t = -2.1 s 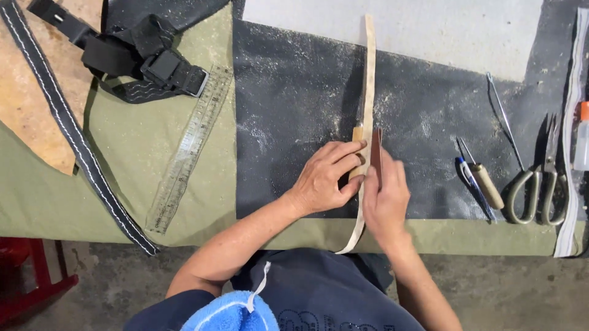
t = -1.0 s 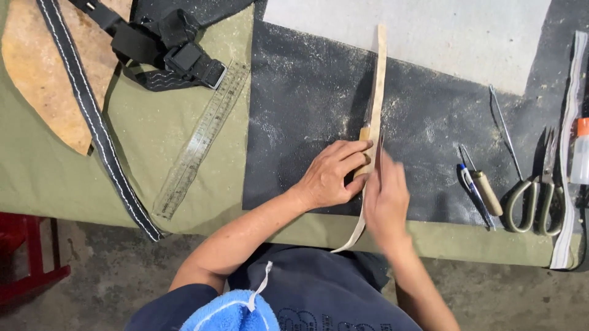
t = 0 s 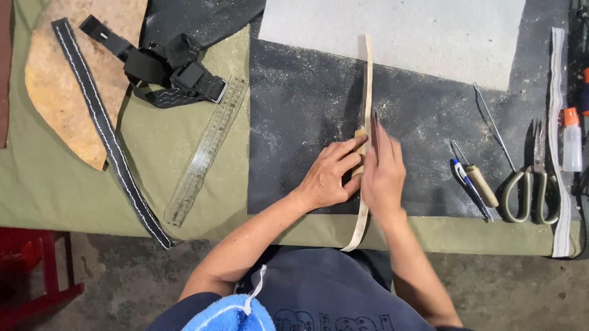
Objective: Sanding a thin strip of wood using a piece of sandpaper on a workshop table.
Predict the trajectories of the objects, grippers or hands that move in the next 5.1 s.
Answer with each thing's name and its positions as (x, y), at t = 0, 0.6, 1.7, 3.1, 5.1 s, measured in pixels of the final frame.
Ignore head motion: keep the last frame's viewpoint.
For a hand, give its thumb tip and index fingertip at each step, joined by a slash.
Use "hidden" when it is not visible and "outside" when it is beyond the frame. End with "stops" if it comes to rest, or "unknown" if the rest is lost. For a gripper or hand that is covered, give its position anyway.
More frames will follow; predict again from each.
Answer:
thin pale wooden strip: (366, 145) (368, 143) (369, 144) (369, 140) (362, 157)
folded reddish-brown sandpaper: (375, 136) (377, 147) (378, 168) (374, 186) (396, 184)
left hand: (365, 174)/(361, 163) (364, 173)/(363, 164) (364, 171)/(364, 163) (364, 168)/(362, 163) outside
right hand: (372, 149)/(376, 128) (373, 162)/(375, 139) (377, 178)/(379, 154) (372, 198)/(375, 175) (399, 191)/(398, 182)

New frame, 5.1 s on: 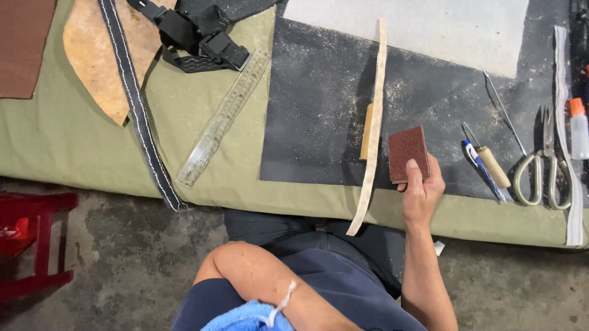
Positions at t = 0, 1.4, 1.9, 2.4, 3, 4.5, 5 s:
thin pale wooden strip: (375, 129) (381, 78) (388, 81) (390, 83) (387, 80) (390, 86) (388, 89)
folded reddish-brown sandpaper: (409, 154) (371, 179) (411, 178) (404, 100) (395, 137) (398, 109) (394, 119)
left hand: outside (372, 128)/(376, 120) (386, 126)/(387, 121) (392, 129)/(388, 127) (386, 126)/(387, 124) (386, 126)/(383, 126) (383, 127)/(381, 124)
right hand: (412, 161)/(410, 153) (381, 178)/(376, 186) (426, 184)/(429, 177) (403, 108)/(406, 93) (395, 147)/(396, 133) (391, 118)/(400, 100) (391, 124)/(394, 108)

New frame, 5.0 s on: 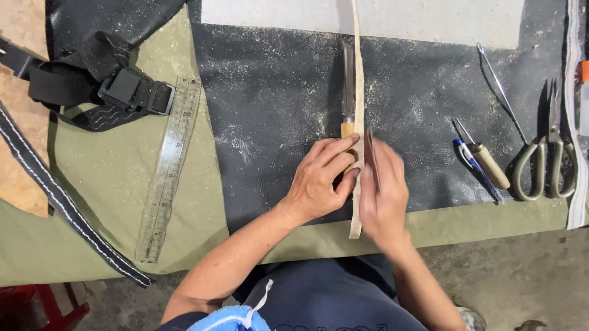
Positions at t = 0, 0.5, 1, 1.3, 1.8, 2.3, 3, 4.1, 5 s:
thin pale wooden strip: (359, 106) (359, 112) (360, 111) (355, 111) (355, 111) (358, 111) (359, 110) (366, 80) (366, 80)
folded reddish-brown sandpaper: (371, 158) (367, 152) (388, 154) (372, 208) (372, 204) (377, 203) (392, 175) (408, 141) (373, 202)
left hand: (358, 166)/(356, 162) (358, 167)/(354, 164) (354, 167)/(352, 165) (351, 166)/(350, 166) (354, 167)/(352, 165) (355, 167)/(351, 165) (354, 169)/(349, 166) (365, 183)/(368, 167) (336, 178)/(342, 174)
right hand: (367, 166)/(369, 142) (364, 156)/(366, 131) (384, 161)/(390, 132) (369, 217)/(366, 189) (367, 214)/(367, 186) (369, 211)/(366, 183) (396, 186)/(397, 155) (430, 135)/(415, 126) (383, 197)/(384, 213)

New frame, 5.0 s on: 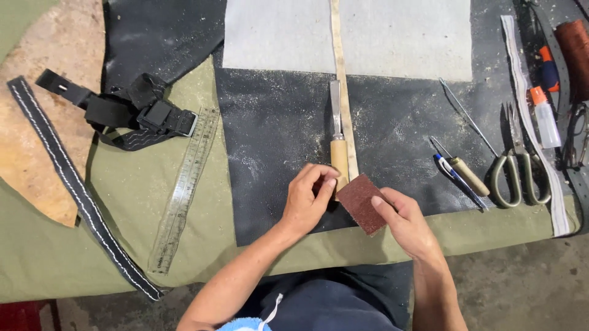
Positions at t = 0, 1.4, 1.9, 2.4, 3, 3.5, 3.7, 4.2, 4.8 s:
thin pale wooden strip: (343, 92) (363, 120) (365, 104) (359, 107) (371, 120) (353, 131) (359, 130) (361, 136) (347, 132)
folded reddish-brown sandpaper: (365, 203) (374, 141) (376, 137) (367, 146) (363, 151) (372, 140) (376, 149) (381, 130) (347, 169)
left hand: (331, 181)/(337, 177) (333, 208)/(322, 185) (324, 209)/(315, 192) (323, 209)/(315, 201) (329, 222)/(322, 217) (316, 229)/(310, 222) (330, 209)/(317, 188) (328, 195)/(328, 193) (325, 195)/(324, 184)
right hand: (374, 198)/(375, 213) (373, 133)/(374, 138) (373, 130)/(376, 138) (365, 141)/(379, 154) (358, 144)/(372, 151) (370, 136)/(380, 142) (374, 146)/(384, 153) (381, 124)/(388, 130) (345, 165)/(355, 169)

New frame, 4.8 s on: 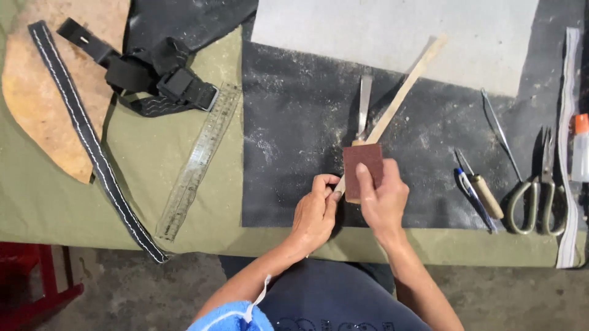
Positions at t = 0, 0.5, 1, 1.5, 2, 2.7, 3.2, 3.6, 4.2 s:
thin pale wooden strip: (373, 140) (368, 154) (366, 155) (369, 148) (368, 151) (368, 152) (363, 159) (363, 162) (351, 170)
folded reddish-brown sandpaper: (363, 171) (393, 142) (394, 143) (363, 160) (404, 125) (402, 123) (382, 162) (383, 156) (373, 156)
left hand: (336, 194)/(337, 182) (335, 200)/(336, 187) (333, 200)/(334, 187) (334, 198)/(335, 186) (335, 200)/(334, 187) (336, 204)/(334, 189) (338, 198)/(339, 179) (338, 198)/(336, 186) (323, 199)/(323, 187)
right hand: (361, 167)/(371, 172) (394, 137)/(406, 144) (394, 136)/(406, 146) (359, 153)/(378, 163) (399, 118)/(413, 128) (396, 118)/(414, 125) (380, 155)/(389, 166) (382, 150)/(393, 157) (367, 152)/(385, 158)

